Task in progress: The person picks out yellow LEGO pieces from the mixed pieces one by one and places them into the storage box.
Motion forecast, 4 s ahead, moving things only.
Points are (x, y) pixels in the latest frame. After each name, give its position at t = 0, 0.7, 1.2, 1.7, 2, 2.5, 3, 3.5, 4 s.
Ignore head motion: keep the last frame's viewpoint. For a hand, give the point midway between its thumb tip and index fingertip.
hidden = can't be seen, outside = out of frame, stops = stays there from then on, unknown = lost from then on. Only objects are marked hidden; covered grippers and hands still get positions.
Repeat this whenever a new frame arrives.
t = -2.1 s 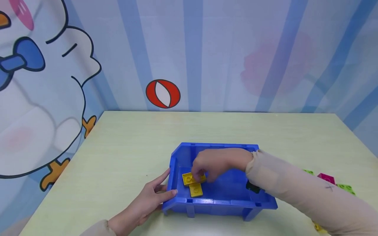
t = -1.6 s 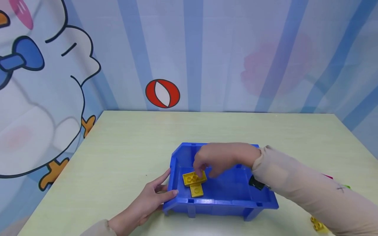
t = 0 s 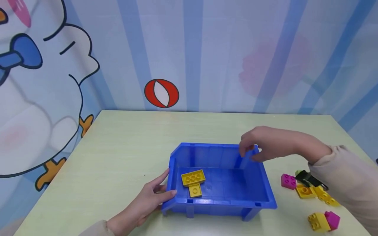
right hand: (242, 158) (264, 161) (292, 180) (294, 188) (293, 188) (292, 189) (292, 189) (292, 191) (292, 192)

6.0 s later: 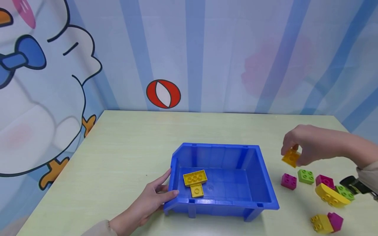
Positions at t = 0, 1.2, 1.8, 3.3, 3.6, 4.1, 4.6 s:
yellow square brick: (292, 157) (249, 154) (232, 162) (216, 179) (211, 179) stops
right hand: (280, 160) (241, 157) (226, 164) (213, 178) (208, 178) (205, 177) (205, 176)

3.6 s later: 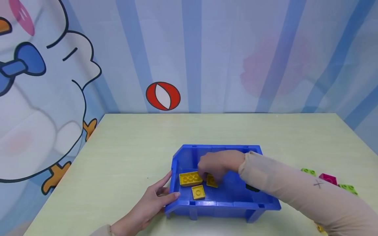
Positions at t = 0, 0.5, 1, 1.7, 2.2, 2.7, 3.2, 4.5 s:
right hand: (209, 179) (206, 178) (206, 177) (203, 175) (204, 172) (207, 166) (221, 155) (304, 172)

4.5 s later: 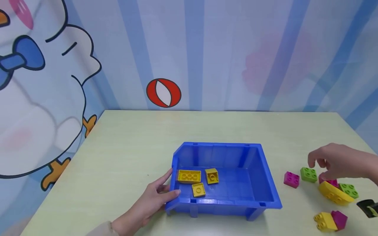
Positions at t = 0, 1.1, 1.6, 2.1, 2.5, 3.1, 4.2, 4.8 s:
yellow curved brick: (335, 193) (333, 193) (333, 193) (333, 192) (328, 187) (309, 157) (260, 143) (237, 153)
right hand: (304, 171) (314, 187) (314, 188) (314, 188) (310, 182) (294, 159) (252, 148) (232, 156)

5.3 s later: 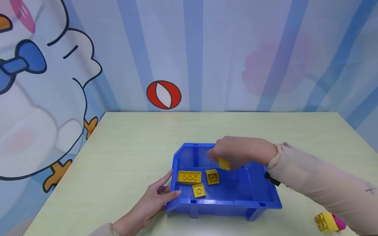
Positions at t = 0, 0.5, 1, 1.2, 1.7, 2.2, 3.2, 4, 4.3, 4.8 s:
yellow curved brick: (225, 163) (222, 164) (226, 169) (230, 171) (230, 174) (229, 175) stops
right hand: (222, 164) (219, 165) (218, 166) (220, 169) (218, 172) (215, 174) (217, 174) (220, 167) (222, 165) (239, 157)

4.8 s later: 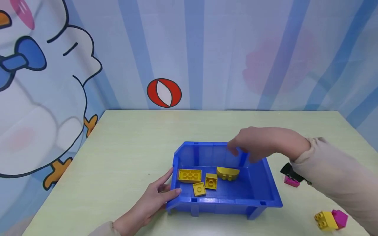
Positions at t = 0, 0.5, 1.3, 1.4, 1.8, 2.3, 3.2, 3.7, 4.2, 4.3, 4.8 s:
tall yellow studded brick: (325, 221) (325, 221) (325, 221) (325, 221) (325, 221) (325, 221) (322, 221) (321, 218) (319, 202) (317, 195) (305, 178)
right hand: (240, 156) (254, 159) (282, 176) (285, 180) (299, 204) (299, 214) (302, 216) (303, 214) (305, 198) (304, 195) (294, 179)

